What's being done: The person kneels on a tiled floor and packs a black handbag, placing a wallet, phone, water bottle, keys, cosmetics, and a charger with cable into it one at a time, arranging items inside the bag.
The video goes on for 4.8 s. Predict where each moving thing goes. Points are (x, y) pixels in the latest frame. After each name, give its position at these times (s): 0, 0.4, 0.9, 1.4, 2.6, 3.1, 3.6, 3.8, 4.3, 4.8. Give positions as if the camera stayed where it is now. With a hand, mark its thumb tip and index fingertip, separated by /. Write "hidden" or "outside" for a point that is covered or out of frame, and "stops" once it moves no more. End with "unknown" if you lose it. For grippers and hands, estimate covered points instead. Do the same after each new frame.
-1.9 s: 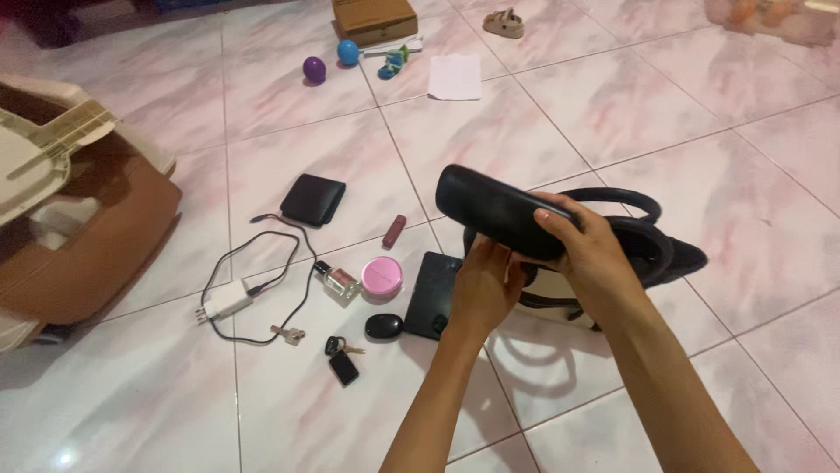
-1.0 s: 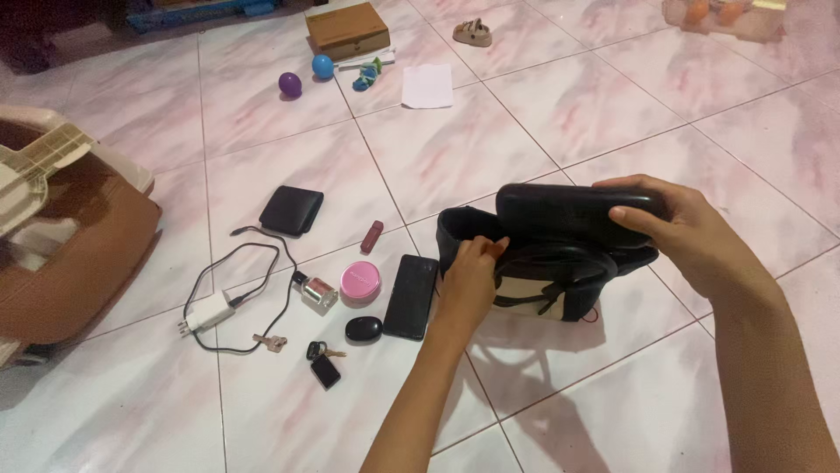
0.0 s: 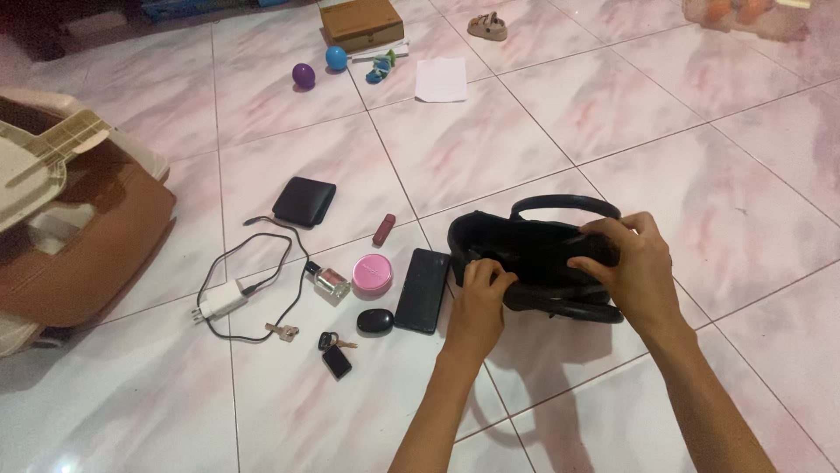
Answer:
black and cream handbag: (545, 263) (552, 267) (553, 266) (559, 264) (562, 260) (561, 261) (561, 262) (562, 261) (561, 262) (569, 264)
long black case: (551, 252) (543, 256) (535, 261) (532, 259) (527, 253) (528, 253) (526, 254) (527, 254) hidden hidden
right hand: (570, 262)/(582, 234) (564, 253)/(580, 238) (561, 273)/(556, 239) (568, 279)/(561, 230) (564, 266)/(558, 232) (556, 270)/(554, 233) (558, 267)/(559, 238) (558, 266)/(558, 242) (554, 272)/(546, 260) (534, 254)/(531, 245)

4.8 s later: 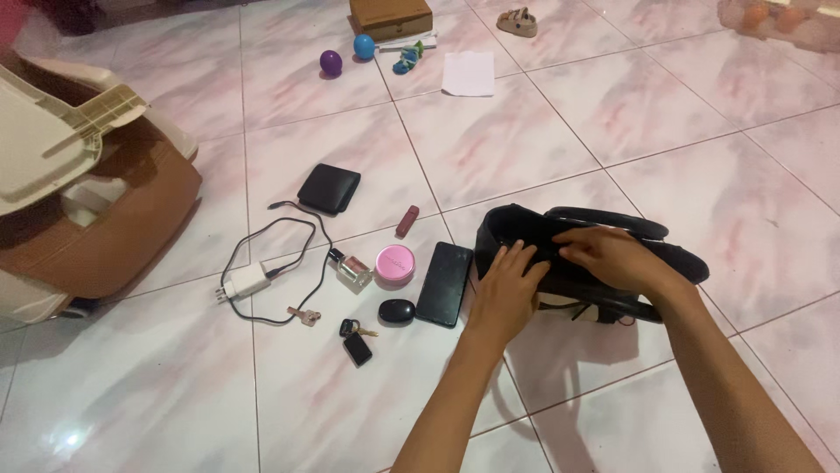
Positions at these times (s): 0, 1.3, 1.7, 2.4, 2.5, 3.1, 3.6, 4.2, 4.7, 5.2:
black folding wallet: (329, 188) (329, 188) (329, 188) (329, 188) (329, 188) (329, 188) (325, 180) (325, 188) (338, 200) (339, 211)
left hand: (533, 288)/(546, 262) (391, 263)/(375, 220) (351, 255)/(337, 223) (344, 246)/(323, 212) (344, 246)/(329, 220) (340, 241)/(321, 232) (345, 240)/(319, 225) (347, 238)/(316, 223) (344, 238)/(318, 229) (335, 234)/(314, 222)
right hand: (563, 251)/(558, 241) (412, 243)/(420, 201) (366, 242)/(366, 203) (349, 242)/(342, 208) (346, 236)/(338, 205) (331, 225)/(317, 192) (335, 206)/(323, 186) (342, 196)/(335, 184) (356, 193)/(348, 185) (357, 200)/(349, 193)

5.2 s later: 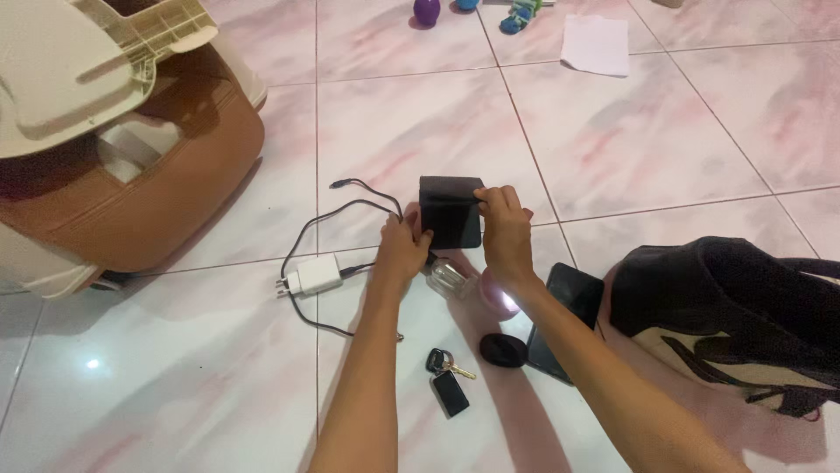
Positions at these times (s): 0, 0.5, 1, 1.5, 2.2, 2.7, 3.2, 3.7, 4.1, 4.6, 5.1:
black and cream handbag: (728, 322) (728, 322) (728, 322) (728, 322) (728, 322) (728, 322) (697, 305) (689, 295) stops
black folding wallet: (451, 212) (466, 206) (504, 231) (569, 277) (620, 306) (755, 315) outside outside outside outside outside
left hand: (428, 233)/(401, 213) (430, 212)/(431, 208) (446, 205)/(463, 211) (517, 258)/(532, 261) (588, 324)/(581, 290) (717, 340)/(707, 287) (827, 307)/outside (766, 322)/(763, 298) (742, 320)/(760, 267) (733, 348)/(762, 255) (708, 365)/(758, 263)
right hand: (485, 205)/(476, 194) (512, 213)/(506, 196) (579, 236)/(571, 219) (669, 332)/(664, 313) (713, 353)/(719, 310) outside/(820, 316) outside outside outside outside outside

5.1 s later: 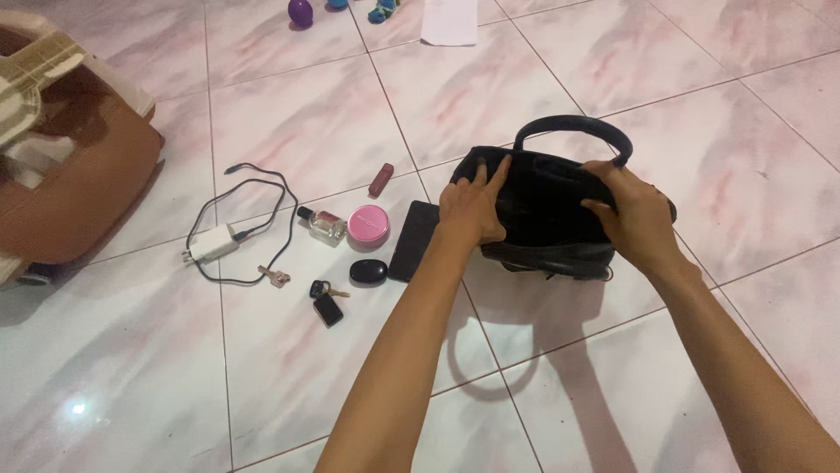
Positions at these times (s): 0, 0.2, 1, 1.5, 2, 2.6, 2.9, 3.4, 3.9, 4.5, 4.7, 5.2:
left hand: (487, 233)/(506, 155) (489, 236)/(507, 155) (489, 233)/(511, 151) (494, 231)/(511, 151) (500, 219)/(509, 146) (499, 219)/(502, 144) (499, 230)/(506, 144) (501, 226)/(504, 155) (482, 213)/(488, 214) (490, 208)/(496, 210) (494, 210)/(496, 215) (495, 200)/(505, 191)
right hand: (585, 200)/(587, 169) (576, 205)/(581, 181) (582, 205)/(569, 184) (536, 206)/(524, 191) (529, 193)/(521, 170) (524, 189)/(518, 178) (527, 203)/(514, 182) (515, 225)/(497, 204) (531, 225)/(501, 207) (530, 213)/(537, 223) (526, 218)/(538, 229) (557, 216)/(569, 230)

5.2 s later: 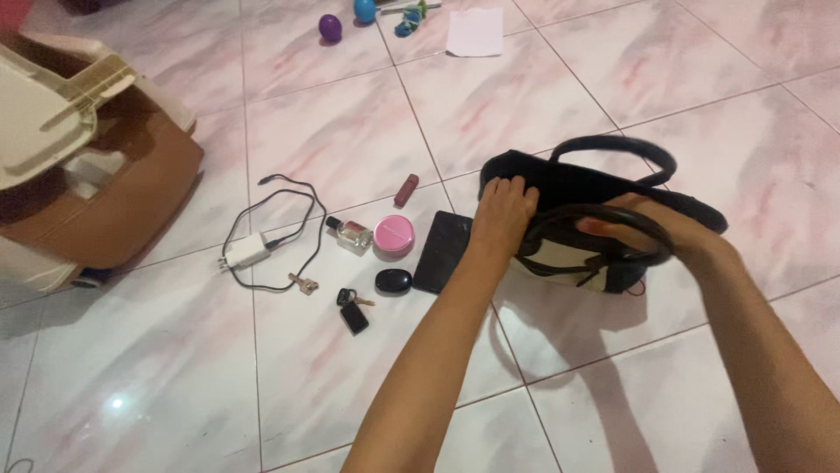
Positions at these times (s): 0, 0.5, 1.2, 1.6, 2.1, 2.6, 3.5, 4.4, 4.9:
round pink compact: (394, 235) (394, 235) (394, 235) (394, 235) (394, 235) (393, 235) (405, 228) (448, 160) (550, 145)
left hand: (516, 209)/(526, 200) (513, 225)/(519, 212) (509, 235)/(515, 212) (494, 233)/(488, 188) (419, 242)/(388, 207) (396, 245)/(369, 235) (396, 233)/(381, 229) (430, 176)/(422, 171) (521, 164)/(515, 154)
right hand: (580, 225)/(592, 239) (591, 266)/(590, 251) (600, 232)/(598, 232) (521, 182)/(525, 173) (428, 209)/(428, 177) (407, 236)/(415, 212) (412, 231)/(415, 216) (452, 169)/(458, 132) (560, 151)/(558, 105)

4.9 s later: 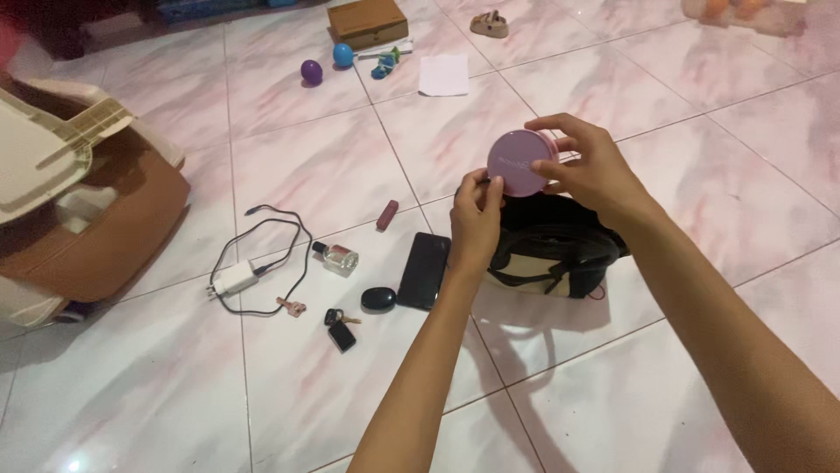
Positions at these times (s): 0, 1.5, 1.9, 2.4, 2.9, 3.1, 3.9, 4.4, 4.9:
black and cream handbag: (558, 243) (553, 239) (557, 240) (559, 240) (562, 239) (561, 238) (563, 239) (571, 230) (571, 230)
round pink compact: (522, 163) (570, 234) (570, 238) (570, 242) (570, 242) (568, 241) (572, 233) stops
left hand: (498, 180)/(493, 173) (523, 261)/(537, 254) (527, 257)/(540, 253) (532, 259)/(543, 254) (529, 241)/(522, 216) (524, 241)/(517, 195) (480, 248)/(492, 223) (390, 248)/(392, 224) (330, 263)/(327, 240)
right hand: (531, 166)/(526, 128) (586, 236)/(566, 220) (591, 225)/(577, 224) (589, 228)/(594, 232) (588, 232)/(598, 232) (576, 239)/(587, 232) (539, 223)/(548, 223) (446, 225)/(460, 203) (399, 241)/(414, 189)

